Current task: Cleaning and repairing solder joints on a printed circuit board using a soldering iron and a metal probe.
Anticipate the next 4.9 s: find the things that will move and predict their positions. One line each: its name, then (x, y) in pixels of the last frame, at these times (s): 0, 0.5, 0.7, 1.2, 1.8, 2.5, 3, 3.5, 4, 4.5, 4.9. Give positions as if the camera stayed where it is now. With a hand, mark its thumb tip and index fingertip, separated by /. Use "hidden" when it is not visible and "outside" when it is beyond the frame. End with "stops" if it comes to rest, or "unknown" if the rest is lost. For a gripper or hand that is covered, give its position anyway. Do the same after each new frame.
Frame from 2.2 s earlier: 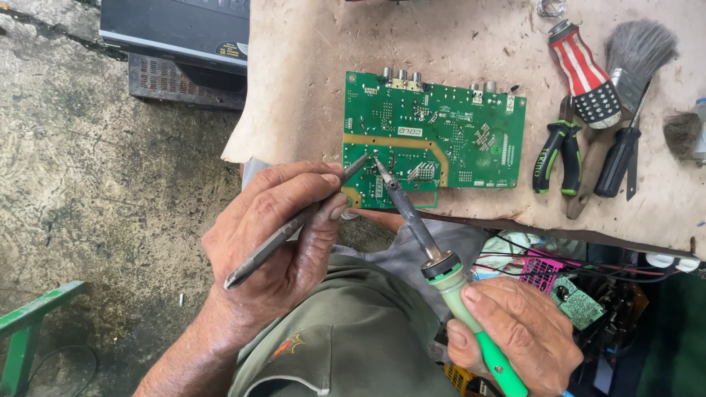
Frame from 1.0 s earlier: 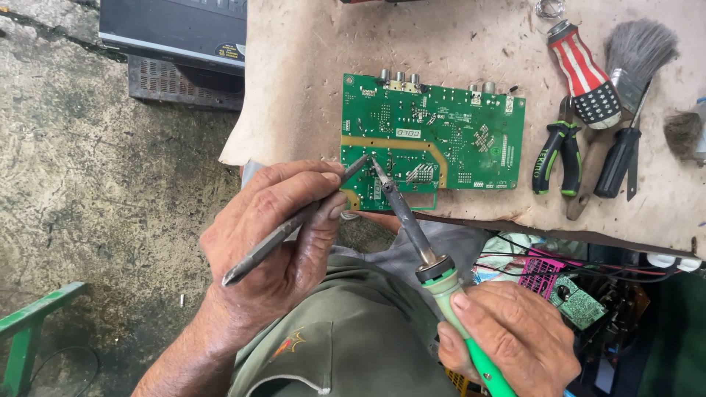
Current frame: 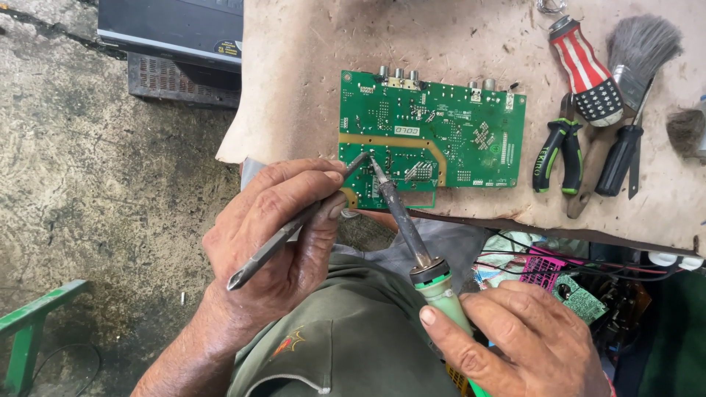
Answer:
green soldering iron: (432, 279) (437, 279) (440, 279) (451, 271) (449, 269) (447, 268) (456, 269) (453, 263) (467, 252) (476, 269) (470, 262)
metal probe (screwdriver shaft): (296, 222) (299, 221) (298, 220) (298, 219) (308, 221) (310, 215) (299, 213) (301, 208) (299, 209) (298, 215) (311, 205)
left hand: (334, 199)/(334, 183) (336, 198)/(334, 183) (336, 198)/(334, 184) (337, 198)/(335, 184) (340, 203)/(343, 186) (350, 196)/(346, 184) (341, 192)/(335, 180) (336, 188)/(334, 177) (335, 186)/(334, 175) (338, 192)/(333, 181) (351, 188)/(346, 170)
right hand: (449, 320)/(428, 313) (441, 331)/(438, 308) (446, 324)/(444, 306) (457, 325)/(473, 292) (458, 321)/(471, 286) (457, 315)/(471, 283) (464, 320)/(481, 288) (463, 311)/(473, 281) (485, 300)/(494, 262) (489, 319)/(508, 287) (476, 309)/(493, 281)

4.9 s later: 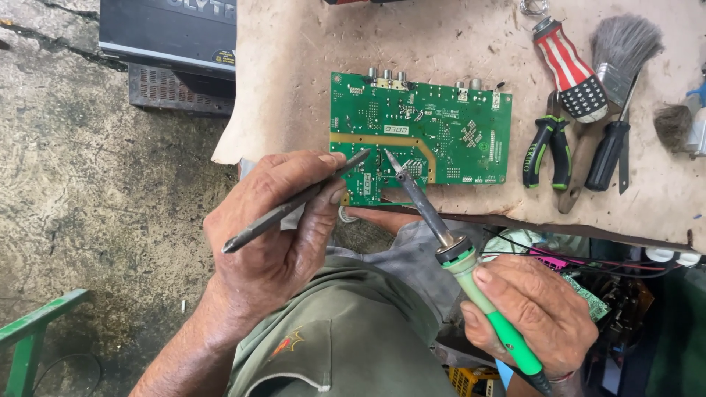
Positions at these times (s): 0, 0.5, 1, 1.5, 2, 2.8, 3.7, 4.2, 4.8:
green soldering iron: (458, 257) (447, 261) (445, 261) (445, 262) (441, 260) (445, 259) (447, 258) stops
metal probe (screwdriver shaft): (296, 202) (300, 195) (304, 193) (306, 192) (303, 191) (286, 186) (302, 191) (284, 185) (286, 181)
left hand: (335, 184)/(329, 167) (337, 179)/(331, 167) (343, 177)/(333, 168) (344, 174)/(334, 166) (342, 175)/(333, 164) (323, 188)/(318, 173) (333, 189)/(336, 184) (323, 176)/(314, 172) (320, 171)/(319, 169)
right hand: (465, 303)/(480, 275) (446, 307)/(457, 282) (448, 310)/(453, 284) (448, 308)/(452, 287) (445, 306)/(447, 285) (448, 306)/(450, 284) (448, 303)/(455, 282) (450, 307)/(460, 283) (457, 310)/(468, 281)

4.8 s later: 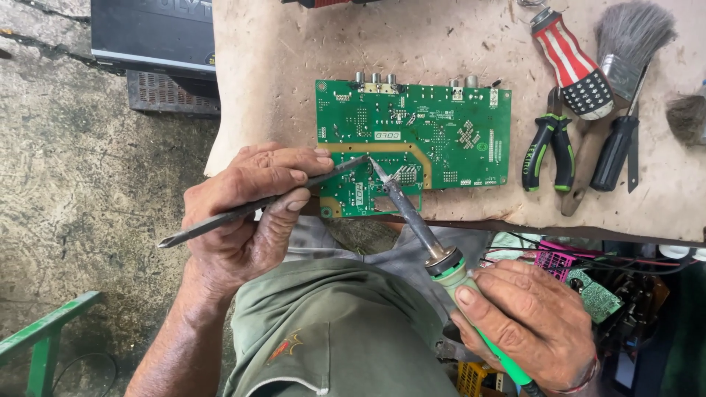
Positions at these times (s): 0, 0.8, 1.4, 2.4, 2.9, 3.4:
green soldering iron: (448, 268) (502, 98) (501, 107) (491, 107) (489, 108) (520, 118)
metal probe (screwdriver shaft): (264, 202) (284, 199) (270, 187) (269, 191) (264, 189) (256, 179)
large green circuit board: (414, 142) (426, 133) (422, 138) (431, 141) (428, 135) (443, 141)
left hand: (300, 190)/(299, 186) (320, 186)/(314, 185) (304, 177)/(298, 171) (305, 187)/(309, 179) (309, 179)/(301, 175) (289, 176)/(282, 167)
right hand: (453, 322)/(463, 293) (498, 166)/(521, 115) (498, 173)/(518, 127) (482, 177)/(498, 129) (484, 181)/(498, 135) (515, 195)/(535, 148)

